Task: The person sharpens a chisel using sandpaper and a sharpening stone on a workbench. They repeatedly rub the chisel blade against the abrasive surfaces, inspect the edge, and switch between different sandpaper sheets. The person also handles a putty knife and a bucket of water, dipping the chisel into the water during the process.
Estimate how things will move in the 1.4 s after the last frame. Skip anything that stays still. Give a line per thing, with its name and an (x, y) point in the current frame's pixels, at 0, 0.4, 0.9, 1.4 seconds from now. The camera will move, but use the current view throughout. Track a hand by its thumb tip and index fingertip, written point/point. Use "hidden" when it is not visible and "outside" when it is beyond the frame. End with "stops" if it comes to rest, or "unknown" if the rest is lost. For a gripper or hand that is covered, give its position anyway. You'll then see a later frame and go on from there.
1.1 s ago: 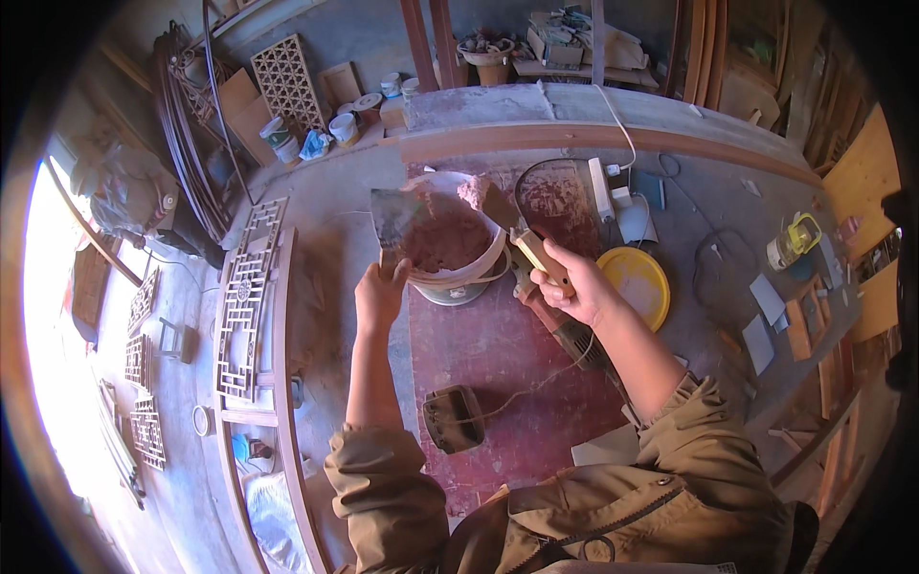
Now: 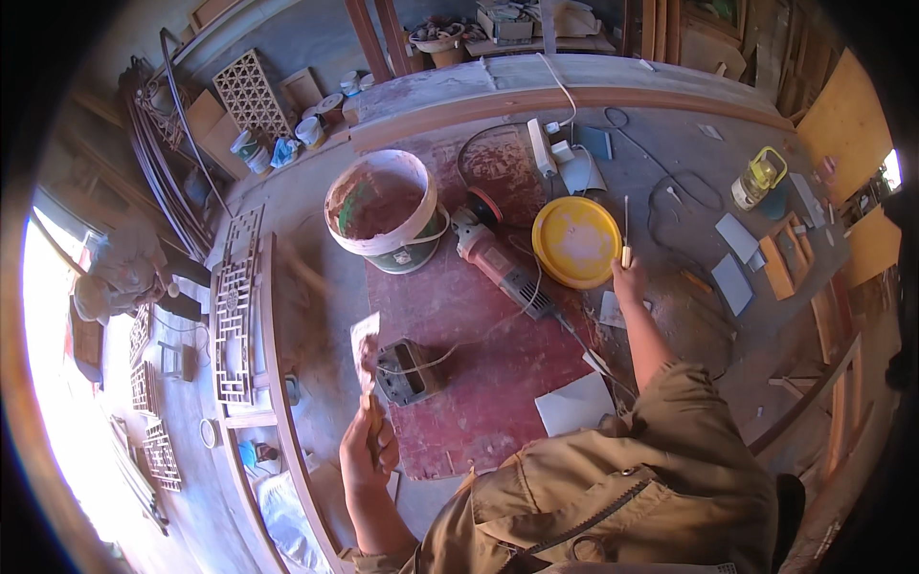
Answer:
yellow bucket lid: (577, 243) (578, 235) (399, 187) (378, 195)
wide metal scraper: (368, 373) (331, 406) stops
narrow putty knife with wooden handle: (626, 241) (641, 221) (461, 139) (406, 162)
left hand: (358, 409)/(376, 409) (334, 438)/(351, 438) (337, 432)/(352, 433) (341, 439)/(356, 440)
right hand: (611, 261)/(624, 261) (615, 241)/(625, 241) (444, 170)/(457, 166) (423, 184)/(431, 177)

